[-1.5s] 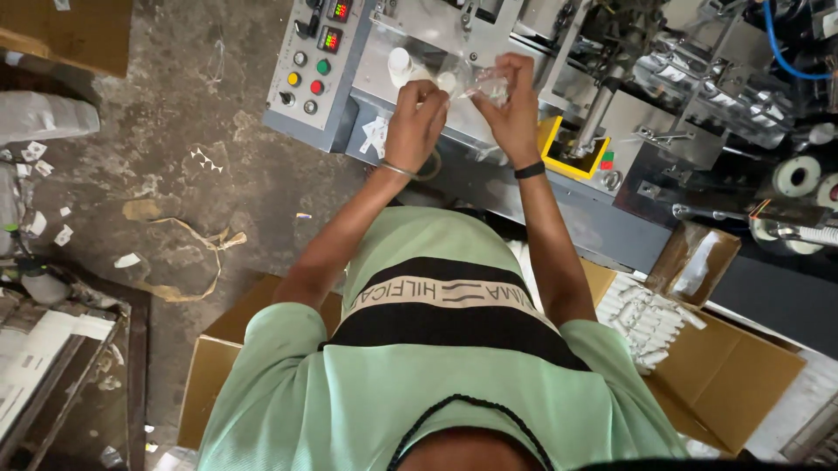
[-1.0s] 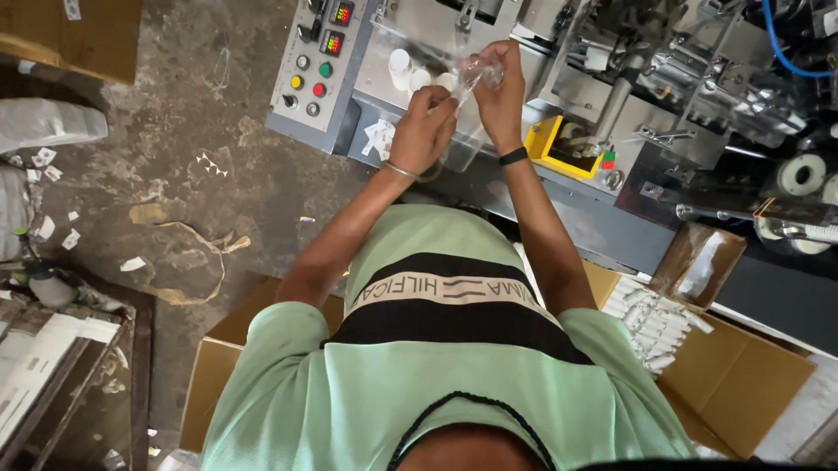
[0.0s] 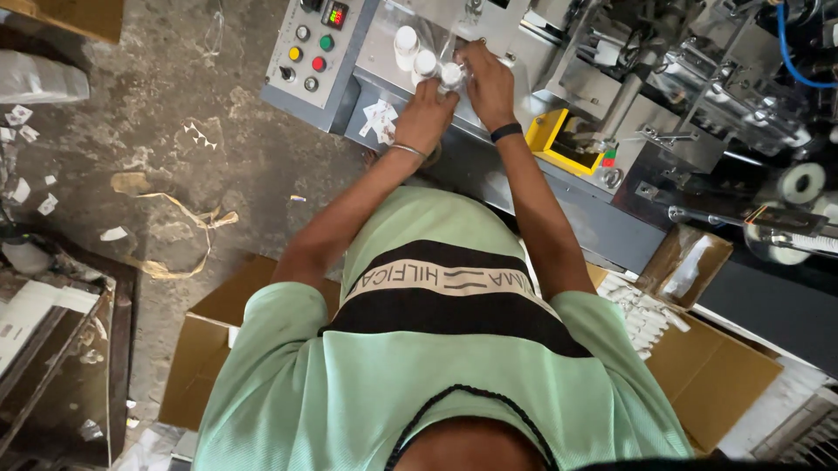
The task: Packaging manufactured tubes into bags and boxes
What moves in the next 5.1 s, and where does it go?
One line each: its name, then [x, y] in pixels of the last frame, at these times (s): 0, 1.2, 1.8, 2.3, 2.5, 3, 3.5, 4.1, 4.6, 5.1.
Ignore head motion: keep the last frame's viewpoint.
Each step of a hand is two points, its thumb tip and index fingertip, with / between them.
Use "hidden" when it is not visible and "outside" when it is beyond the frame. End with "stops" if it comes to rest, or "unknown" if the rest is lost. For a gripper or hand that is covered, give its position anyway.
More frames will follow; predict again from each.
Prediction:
stack of white paper cups: [450, 76] [471, 91] [428, 169] [433, 174] [441, 165] [473, 205] hidden hidden hidden hidden
clear plastic bag: [454, 71] [470, 120] [441, 168] [432, 173] [453, 162] [472, 193] hidden hidden hidden hidden
clear plastic bag: hidden hidden hidden hidden hidden hidden hidden [538, 216] [508, 152] [458, 160]
left hand: [448, 109]/[452, 98] [447, 147]/[463, 127] [413, 166]/[410, 152] [413, 162]/[415, 154] [454, 180]/[449, 139] [484, 170]/[485, 137] [509, 197]/[511, 186] [531, 206]/[514, 204] [482, 190]/[471, 190] [449, 178]/[455, 178]
right hand: [475, 71]/[464, 53] [471, 142]/[474, 125] [469, 197]/[468, 167] [426, 187]/[433, 139] [460, 170]/[459, 153] [475, 173]/[484, 160] [528, 235]/[547, 201] [520, 225]/[557, 194] [497, 202]/[514, 191] [452, 188]/[441, 183]

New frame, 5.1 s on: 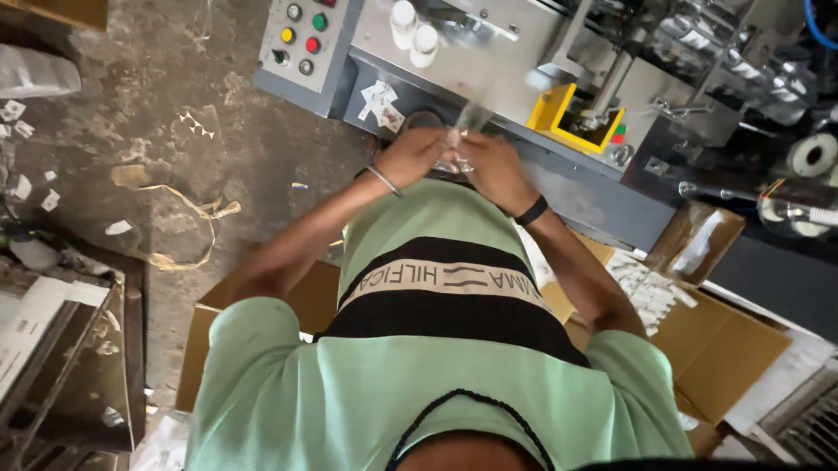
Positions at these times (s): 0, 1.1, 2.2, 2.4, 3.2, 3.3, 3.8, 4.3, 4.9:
stack of white paper cups: hidden hidden hidden hidden hidden outside [546, 89] [426, 40] [428, 30]
short stack of white paper cups: hidden hidden hidden hidden hidden hidden hidden [360, 97] [396, 75]
clear plastic bag: [465, 128] [442, 118] hidden hidden hidden hidden hidden hidden hidden
clear plastic bag: hidden hidden [635, 217] [663, 207] [621, 184] [645, 188] [464, 169] [350, 147] [367, 136]
left hand: [456, 148]/[462, 147] [435, 112]/[446, 98] [630, 235]/[634, 219] [637, 189]/[630, 192] [661, 147]/[665, 123] [689, 130]/[688, 92] [492, 80]/[505, 100] [354, 90]/[353, 92] [378, 54]/[402, 75]
right hand: [460, 158]/[447, 154] [422, 119]/[427, 108] [622, 233]/[668, 197] [691, 222]/[723, 202] unknown

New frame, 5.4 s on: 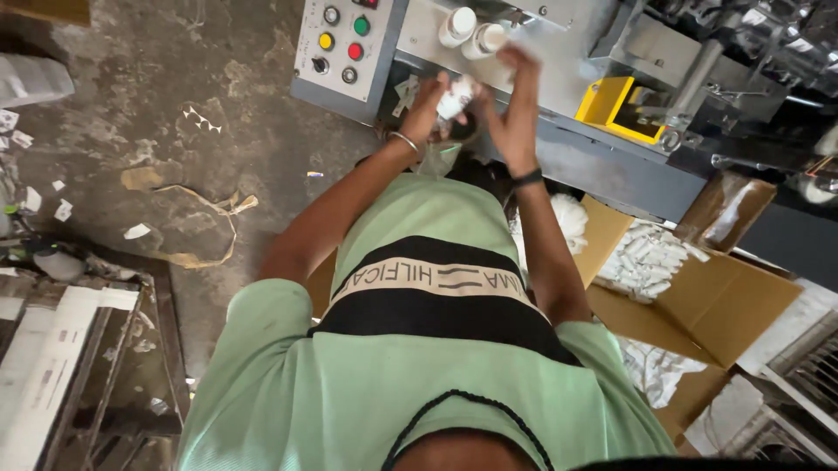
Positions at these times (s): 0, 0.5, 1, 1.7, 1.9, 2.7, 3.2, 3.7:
stack of white paper cups: [484, 42] [484, 42] [484, 42] [484, 42] [484, 42] [484, 42] [485, 92] [535, 150]
short stack of white paper cups: [454, 99] [616, 180] [649, 133] [674, 154] stops
clear plastic bag: [439, 157] [516, 159] [582, 181] [638, 167] [622, 152] [514, 54] [494, 85] [545, 142]
left hand: [442, 77]/[458, 89] [520, 165]/[515, 137] [572, 185]/[556, 183] [639, 155]/[629, 150] [622, 143]/[606, 139] [496, 97]/[502, 82] [456, 115]/[456, 98] [550, 130]/[553, 106]
right hand: [480, 90]/[501, 57] [610, 169]/[620, 173] [646, 133]/[670, 127] [660, 165]/[668, 166] [622, 164]/[632, 154] [527, 78]/[531, 62] [482, 131]/[485, 121] [575, 120]/[575, 115]

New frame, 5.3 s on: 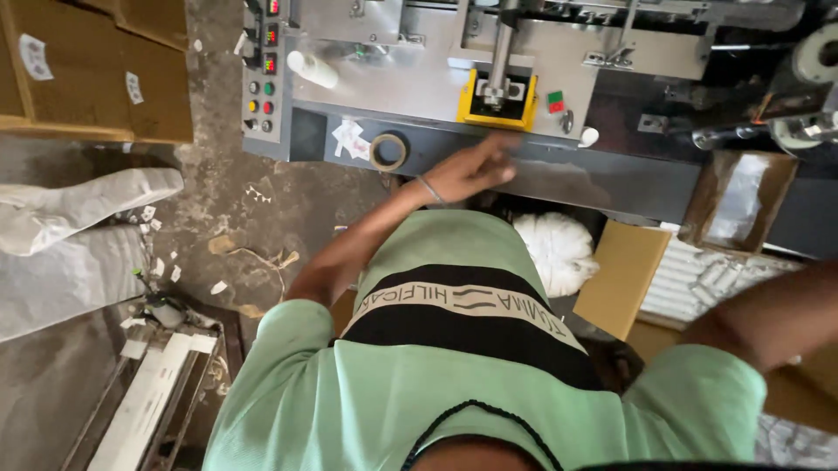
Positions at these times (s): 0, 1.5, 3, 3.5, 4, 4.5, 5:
short stack of white paper cups: [588, 136] [556, 181] [352, 86] stops
few nested printed paper cups: hidden hidden hidden [799, 108] [582, 106] [252, 103] [233, 113]
left hand: [508, 177]/[514, 142] [419, 176]/[417, 172] [346, 128]/[330, 108] [384, 160]/[379, 156] [397, 149]/[396, 137] [326, 118]/[340, 96] [309, 140]/[301, 116]

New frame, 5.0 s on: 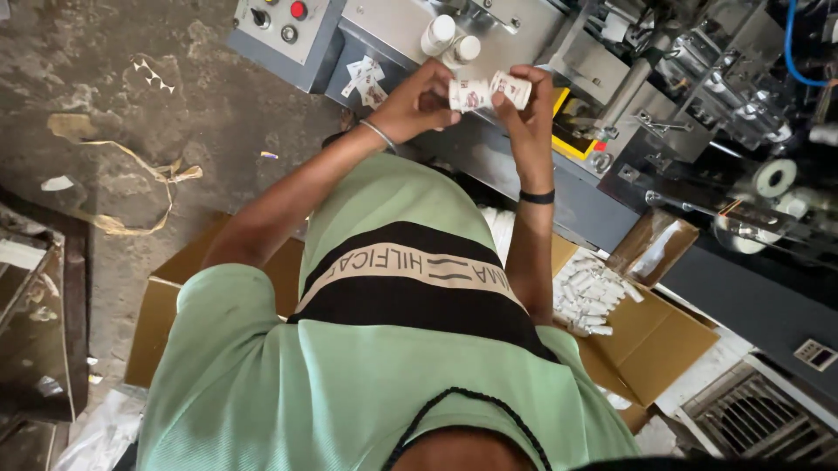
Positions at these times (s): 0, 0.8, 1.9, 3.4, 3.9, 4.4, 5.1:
few nested printed paper cups: [471, 94] [436, 92] [489, 167] [568, 184] stops
clear plastic bag: hidden hidden hidden [657, 249] [713, 272] [651, 194] [525, 104]
left hand: [457, 121]/[454, 87] [420, 104]/[418, 92] [451, 141]/[448, 128] [546, 200]/[542, 192] [581, 224]/[579, 211] [645, 181]/[636, 177] [514, 100]/[495, 103]
right hand: [497, 96]/[516, 71] [456, 56]/[487, 22] [489, 163]/[508, 160] [647, 254]/[657, 254] [705, 278]/[702, 264] [669, 207]/[673, 190] [524, 123]/[526, 131]

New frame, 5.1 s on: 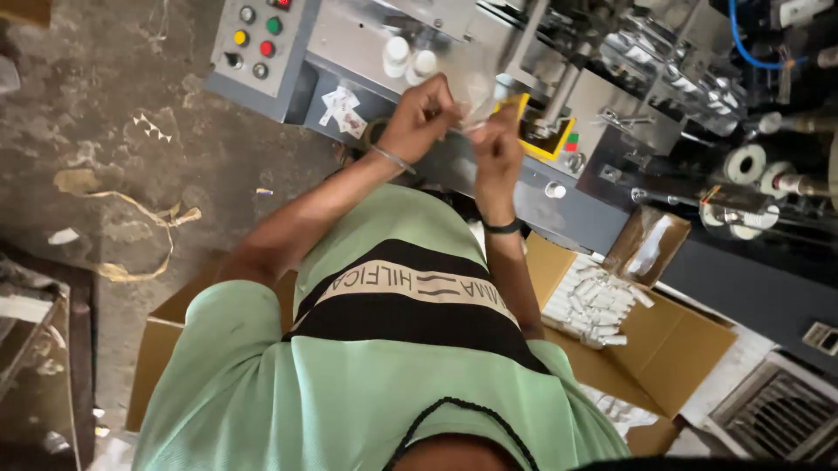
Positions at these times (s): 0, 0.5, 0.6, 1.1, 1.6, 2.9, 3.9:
stack of white paper cups: [395, 56] [395, 56] [395, 56] [395, 56] [395, 56] [395, 56] [451, 79]
short stack of white paper cups: [422, 67] [422, 67] [422, 67] [431, 96] hidden hidden hidden
clear plastic bag: [474, 111] [399, 125] [425, 92] [436, 84] hidden hidden hidden
left hand: [461, 108]/[445, 113] [415, 156]/[412, 154] [417, 138]/[413, 130] [406, 142]/[415, 118] [440, 146]/[447, 122] [498, 225]/[496, 204] [259, 227]/[246, 213]
right hand: [477, 129]/[481, 138] [411, 163]/[415, 151] [428, 128]/[431, 115] [435, 124]/[440, 113] [464, 156]/[470, 145] [556, 227]/[553, 220] [424, 80]/[452, 67]

